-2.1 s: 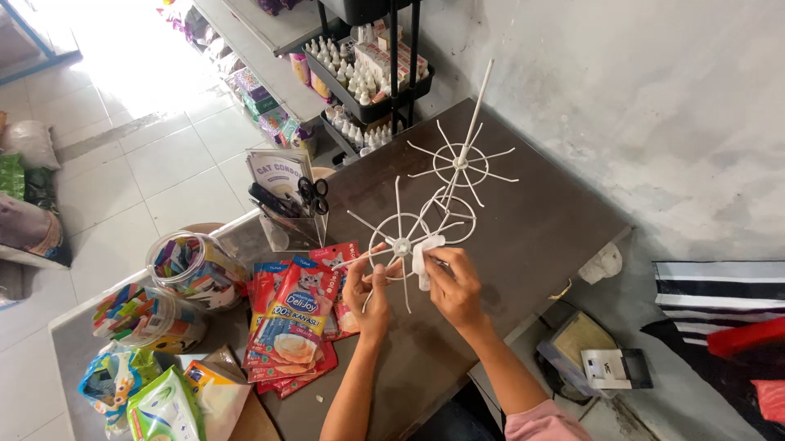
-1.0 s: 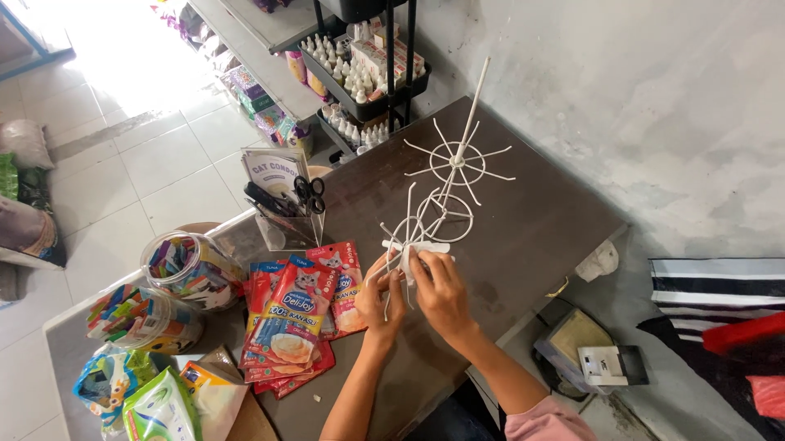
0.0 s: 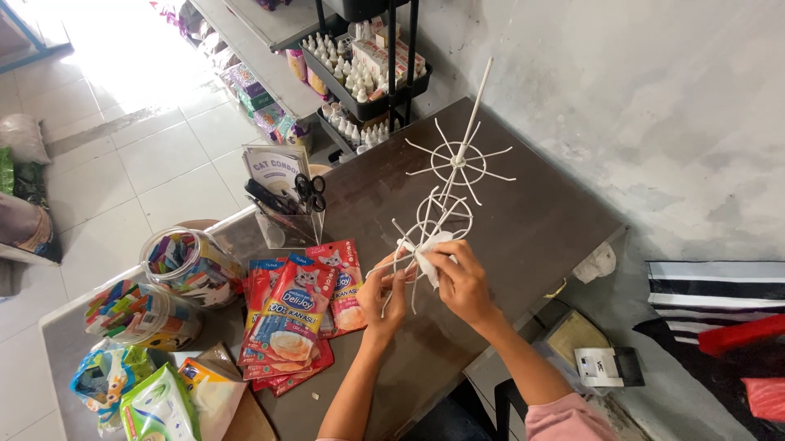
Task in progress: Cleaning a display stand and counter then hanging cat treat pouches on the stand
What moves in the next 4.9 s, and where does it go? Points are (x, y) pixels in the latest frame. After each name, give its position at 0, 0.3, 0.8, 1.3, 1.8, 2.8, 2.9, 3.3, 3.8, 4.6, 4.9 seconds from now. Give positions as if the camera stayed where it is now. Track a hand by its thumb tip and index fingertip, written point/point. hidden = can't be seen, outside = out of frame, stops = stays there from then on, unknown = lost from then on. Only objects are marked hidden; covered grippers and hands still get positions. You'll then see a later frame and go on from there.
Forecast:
white wet wipe: (432, 254) (428, 258) (430, 269) (459, 272) (458, 264) (442, 236) (430, 256) (443, 256) (458, 240) (406, 234) (413, 245)
white spoked wire tier: (413, 250) (410, 248) (418, 252) (426, 247) (443, 231) (423, 242) (422, 241) (426, 244) (427, 242) (409, 239) (400, 239)
left hand: (402, 272)/(399, 261) (400, 273)/(397, 264) (400, 275)/(395, 264) (429, 278)/(444, 275) (397, 259)/(400, 243) (423, 269)/(423, 253) (420, 269)/(421, 255) (423, 273)/(428, 261) (420, 268)/(423, 252) (407, 272)/(410, 268) (381, 261)/(385, 252)
right hand: (440, 255)/(425, 259) (441, 257)/(426, 253) (435, 261)/(426, 259) (460, 266)/(455, 252) (473, 253)/(475, 245) (436, 257)/(426, 242) (441, 252)/(435, 247) (443, 259)/(445, 262) (460, 241)/(465, 235) (408, 250)/(397, 241) (437, 252)/(420, 251)

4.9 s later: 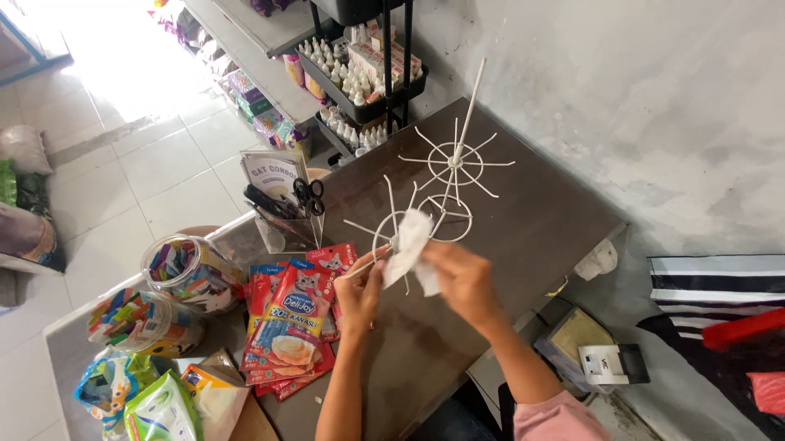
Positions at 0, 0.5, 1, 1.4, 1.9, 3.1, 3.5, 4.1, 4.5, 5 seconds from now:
white wet wipe: (411, 249) (416, 224) (417, 237) (407, 266) (397, 257) (471, 285) (526, 233) (486, 79) (475, 93) (461, 137)
white spoked wire tier: (399, 243) (393, 247) (393, 239) (384, 236) (395, 239) (389, 256) (385, 250) (393, 245) stops
left hand: (380, 265)/(384, 256) (370, 263)/(377, 251) (369, 255)/(376, 245) (360, 256)/(366, 247) (365, 253)/(377, 245) (388, 278)/(401, 264) (381, 275)/(390, 257) (465, 202)/(447, 186) (460, 205)/(460, 198) (466, 200)/(460, 189)
right hand: (435, 256)/(418, 255) (437, 236)/(427, 236) (412, 269)/(404, 259) (412, 291)/(400, 284) (388, 282)/(379, 273) (485, 295)/(477, 282) (531, 240)/(535, 226) (494, 70)/(494, 42) (476, 92)/(475, 94) (459, 140)/(465, 139)

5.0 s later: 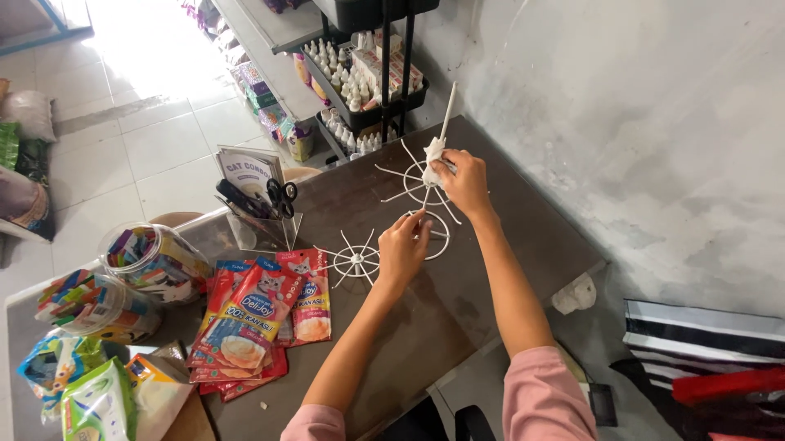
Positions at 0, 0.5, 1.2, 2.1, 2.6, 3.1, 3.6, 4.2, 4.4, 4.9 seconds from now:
white wet wipe: (433, 159) (503, 173) (522, 235) (480, 255) (428, 267) (386, 256) (391, 211) (382, 252) (386, 263) (424, 259)
white spoked wire tier: (429, 180) (431, 182) (432, 143) (289, 179) (374, 259) (372, 249) (370, 258) (365, 243) (371, 241) (390, 244)
left hand: (430, 224)/(426, 211) (418, 211)/(425, 199) (413, 165)/(419, 164) (263, 198)/(264, 207) (354, 274)/(354, 273) (354, 261)/(356, 260) (359, 262)/(360, 262) (358, 265)/(360, 256) (368, 269)/(370, 260) (350, 258)/(358, 236)
right hand: (430, 161)/(437, 161) (513, 169)/(515, 164) (533, 225)/(534, 220) (488, 247)/(491, 238) (436, 275)/(435, 260) (375, 279)/(365, 269) (383, 227)/(373, 215) (383, 260)/(387, 242) (397, 259)/(398, 248) (431, 250)/(435, 242)

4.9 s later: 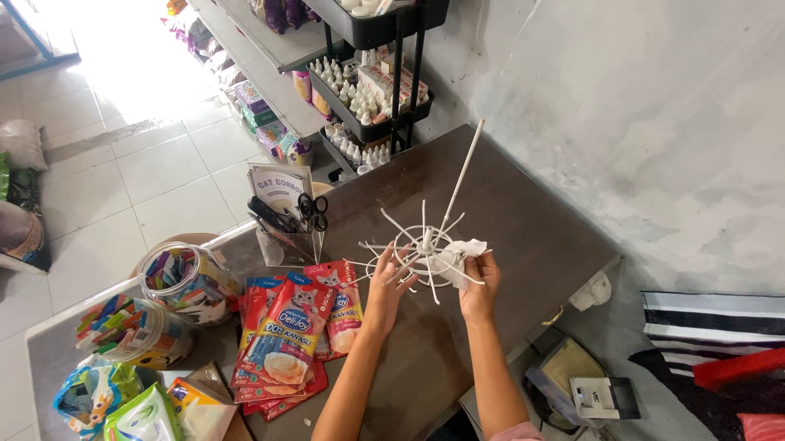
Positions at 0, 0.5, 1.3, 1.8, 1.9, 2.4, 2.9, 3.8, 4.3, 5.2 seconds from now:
white wet wipe: (460, 261) (481, 258) (430, 257) (442, 289) (438, 270) (426, 249) (429, 263) (433, 231) (446, 237) (447, 230)
white spoked wire tier: (426, 249) (415, 257) (415, 269) (418, 260) (408, 258) (408, 263) (402, 258) (411, 270) (405, 265) (411, 275)
left hand: (393, 264)/(394, 242) (380, 258)/(397, 243) (414, 274)/(419, 256) (418, 285)/(418, 256) (406, 280)/(405, 249) (410, 281)/(409, 250) (393, 268)/(396, 242) (396, 270)/(410, 248) (379, 263)/(396, 248) (381, 268)/(405, 254)
right hand: (467, 252)/(469, 244) (494, 267)/(498, 255) (433, 279)/(433, 276) (428, 263)/(425, 274) (435, 259)/(429, 264) (416, 277)/(410, 259) (447, 272)/(435, 265) (443, 256)/(432, 256) (459, 255)/(444, 254) (444, 253)/(437, 251)

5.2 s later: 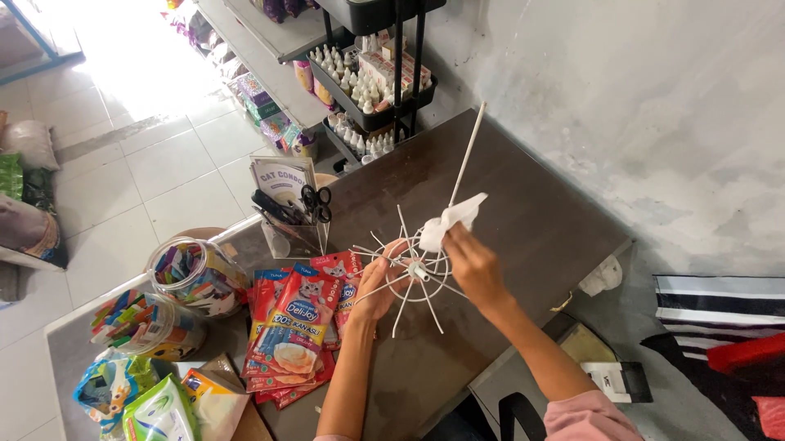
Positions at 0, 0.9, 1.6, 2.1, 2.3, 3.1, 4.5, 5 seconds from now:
white wet wipe: (450, 220) (427, 243) (412, 275) (399, 259) (405, 266) (413, 263) (442, 232) (428, 219)
white spoked wire tier: (415, 267) (405, 252) (396, 253) (397, 251) (405, 253) (399, 251) (410, 256) (416, 265)
left hand: (384, 261)/(408, 247) (385, 271)/(387, 238) (407, 290)/(399, 258) (391, 274)/(389, 243) (397, 279)/(395, 246) (382, 265)/(385, 236) (385, 255)/(399, 234) (391, 251)/(414, 239)
right hand: (448, 244)/(441, 242) (412, 266)/(415, 257) (422, 284)/(421, 291) (401, 283)/(391, 276) (412, 291)/(400, 283) (413, 291)/(402, 282) (445, 259)/(435, 255) (449, 243)/(430, 241)

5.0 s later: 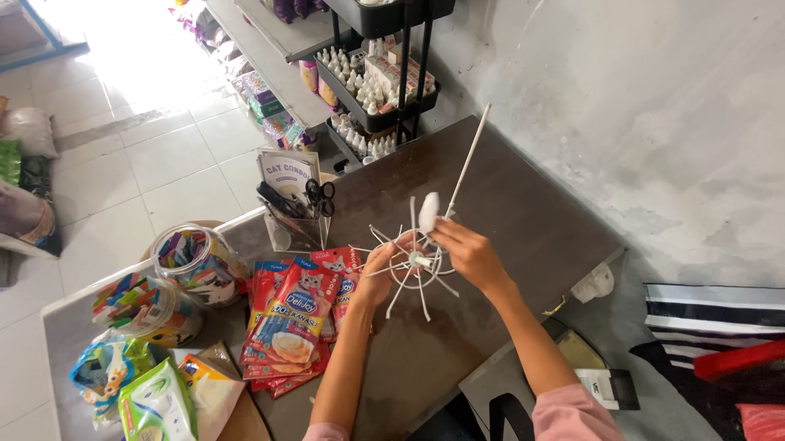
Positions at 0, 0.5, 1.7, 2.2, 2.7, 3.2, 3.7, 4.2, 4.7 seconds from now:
white wet wipe: (428, 213) (388, 240) (406, 216) (388, 258) (474, 125) (439, 198) (476, 221) (472, 240) (463, 243)
white spoked wire tier: (415, 258) (405, 264) (404, 290) (399, 278) (372, 288) (355, 290) (364, 239) (479, 104) (480, 100)
left hand: (391, 243)/(413, 234) (395, 235)/(410, 245) (397, 250)/(423, 278) (383, 252)/(402, 264) (322, 266)/(380, 272) (332, 286)/(357, 273) (352, 244)/(352, 235) (464, 100)/(459, 94) (463, 92)/(458, 95)
right hand: (447, 237)/(429, 234) (406, 250)/(396, 245) (420, 233)/(414, 230) (403, 281)/(395, 278) (475, 131)/(489, 107) (448, 191)/(449, 190) (491, 209)/(494, 197) (486, 224)/(487, 214) (477, 228)/(478, 218)

